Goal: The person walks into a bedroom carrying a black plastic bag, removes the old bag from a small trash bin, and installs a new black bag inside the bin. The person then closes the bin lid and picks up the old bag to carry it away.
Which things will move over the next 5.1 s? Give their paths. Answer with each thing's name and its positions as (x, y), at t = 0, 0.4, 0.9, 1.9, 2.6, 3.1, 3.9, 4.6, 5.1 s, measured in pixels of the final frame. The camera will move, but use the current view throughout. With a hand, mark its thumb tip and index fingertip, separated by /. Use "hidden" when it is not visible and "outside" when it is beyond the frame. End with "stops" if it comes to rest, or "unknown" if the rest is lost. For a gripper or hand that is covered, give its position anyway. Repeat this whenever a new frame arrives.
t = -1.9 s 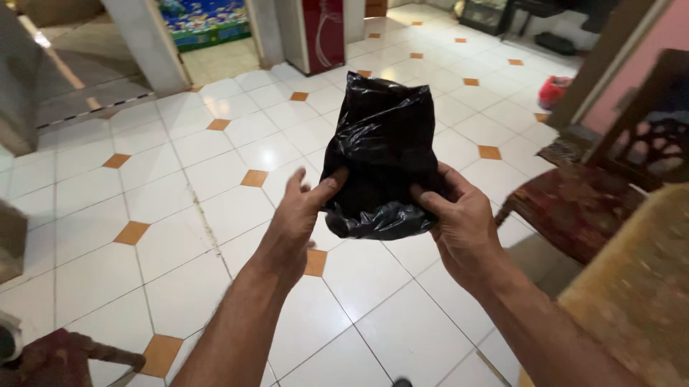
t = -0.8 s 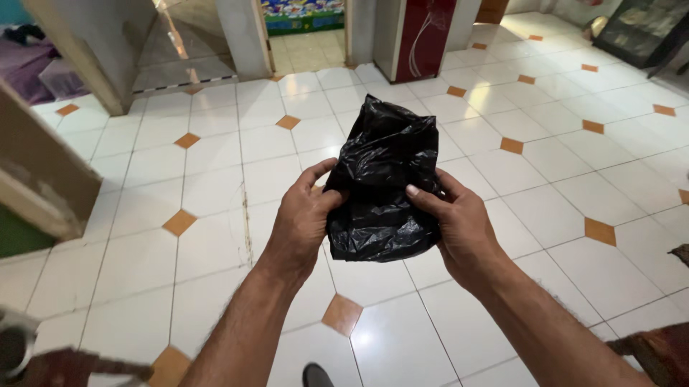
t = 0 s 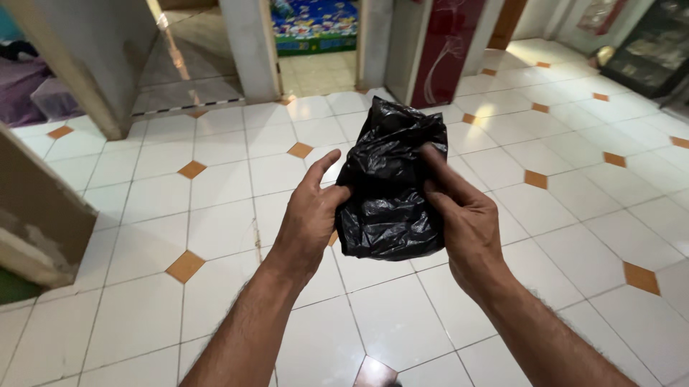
folded black plastic bag: (392, 183) (321, 130) (287, 56) outside outside outside outside outside outside
left hand: (346, 190)/(341, 155) (288, 133)/(276, 90) (263, 55)/(263, 26) outside outside outside outside outside outside
right hand: (429, 188)/(427, 148) (335, 138)/(340, 114) (299, 64)/(305, 49) outside outside outside outside outside outside

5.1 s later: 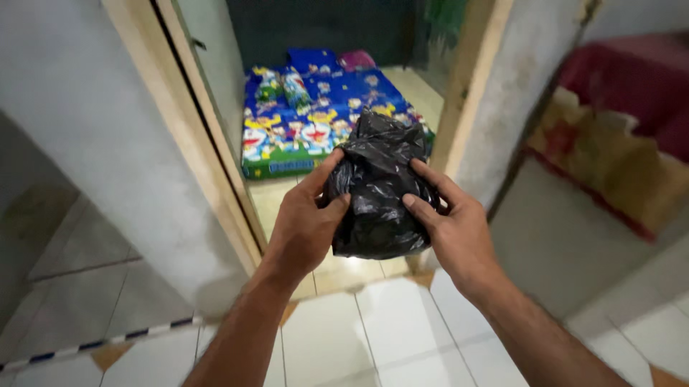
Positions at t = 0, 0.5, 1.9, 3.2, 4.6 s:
folded black plastic bag: (381, 188) (372, 101) (333, 4) outside outside
left hand: (350, 195)/(341, 150) (349, 108)/(342, 79) (313, 7)/outside outside outside
right hand: (406, 199)/(412, 166) (390, 107)/(393, 86) (340, 7)/outside outside outside

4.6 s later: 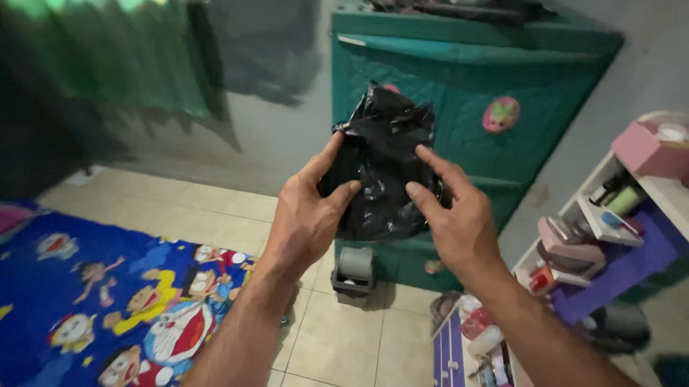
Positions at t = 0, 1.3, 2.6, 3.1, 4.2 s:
folded black plastic bag: (383, 167) (406, 95) (419, 164) (406, 204) (383, 246)
left hand: (357, 183)/(340, 132) (386, 105)/(383, 73) (369, 157)/(368, 161) (364, 200)/(364, 201) (335, 244)/(335, 240)
right hand: (411, 188)/(420, 150) (421, 113)/(434, 91) (427, 173)/(437, 162) (414, 214)/(421, 204) (389, 255)/(395, 247)

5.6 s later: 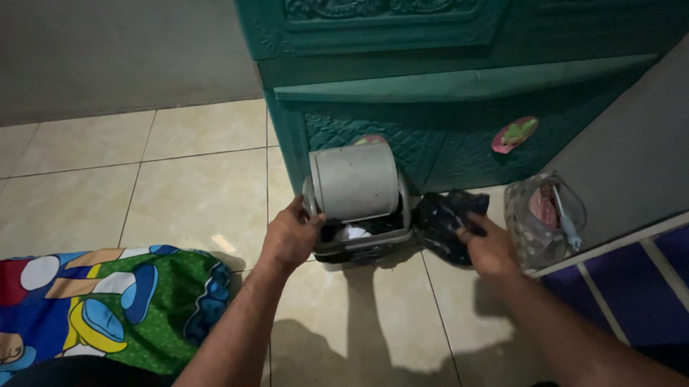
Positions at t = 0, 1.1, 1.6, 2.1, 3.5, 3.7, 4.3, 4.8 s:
gray swing-top bin lid: (356, 188) (356, 188) (361, 190) (376, 191) (382, 197) (381, 195) (385, 197) (385, 198)
left hand: (320, 218)/(304, 198) (324, 217)/(312, 211) (328, 216)/(307, 201) (340, 221)/(327, 202) (354, 244)/(346, 227) (349, 225)/(339, 220) (326, 216)/(340, 218) (333, 246)/(345, 244)
right hand: (459, 230)/(471, 214) (406, 231)/(417, 220) (400, 224)/(420, 210) (415, 221)/(432, 214) (423, 225)/(439, 219) (418, 225)/(438, 218) (419, 224)/(443, 220) (398, 253)/(398, 239)

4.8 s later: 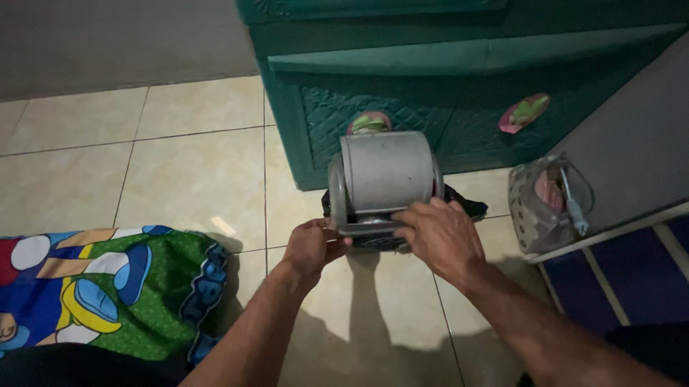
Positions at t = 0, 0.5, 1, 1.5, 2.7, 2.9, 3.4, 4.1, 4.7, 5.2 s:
gray swing-top bin lid: (386, 177) (384, 179) (382, 173) (383, 170) (436, 143) (487, 148) (496, 236) (481, 277) stops
black bin liner with trash: (377, 239) (377, 239) (377, 239) (377, 239) (377, 239) (377, 239) (377, 239) (382, 200) stops
left hand: (332, 227)/(344, 225) (329, 226)/(341, 227) (326, 232)/(342, 229) (329, 226)/(343, 227) (340, 201)/(327, 192) (334, 204)/(322, 194) (334, 209)/(317, 202) (330, 209)/(333, 209) (330, 208)/(327, 210) (332, 213)/(331, 217)
right hand: (399, 234)/(399, 220) (397, 228)/(395, 218) (397, 227)/(398, 218) (402, 222)/(397, 217) (436, 200)/(440, 195) (470, 206)/(476, 200) (485, 257)/(496, 255) (457, 211)/(444, 226) (442, 208)/(440, 209) (439, 207)/(436, 204)

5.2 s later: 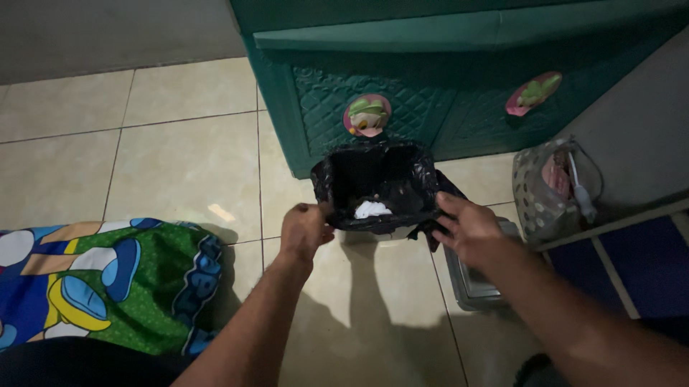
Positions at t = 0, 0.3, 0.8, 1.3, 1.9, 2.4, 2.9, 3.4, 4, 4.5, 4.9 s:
black bin liner with trash: (377, 188) (379, 186) (380, 189) (383, 194) (387, 196) (390, 196) (394, 193) (389, 189) (392, 197) (391, 202) (387, 206)
left hand: (328, 205)/(327, 209) (330, 208)/(323, 213) (339, 209)/(330, 216) (352, 214)/(350, 221) (329, 214)/(325, 221) (331, 186)/(339, 163) (371, 189)/(366, 160) (351, 178)/(338, 164) (364, 201)/(351, 175) (333, 191)/(317, 176) (333, 158)/(328, 155)
right hand: (441, 197)/(438, 194) (439, 196)/(445, 188) (443, 197)/(445, 188) (434, 201)/(448, 209) (446, 171)/(449, 177) (439, 192)/(432, 170) (436, 183)/(438, 162) (431, 178)/(425, 154) (432, 182)/(430, 167) (432, 181)/(439, 160) (429, 168)/(429, 155)

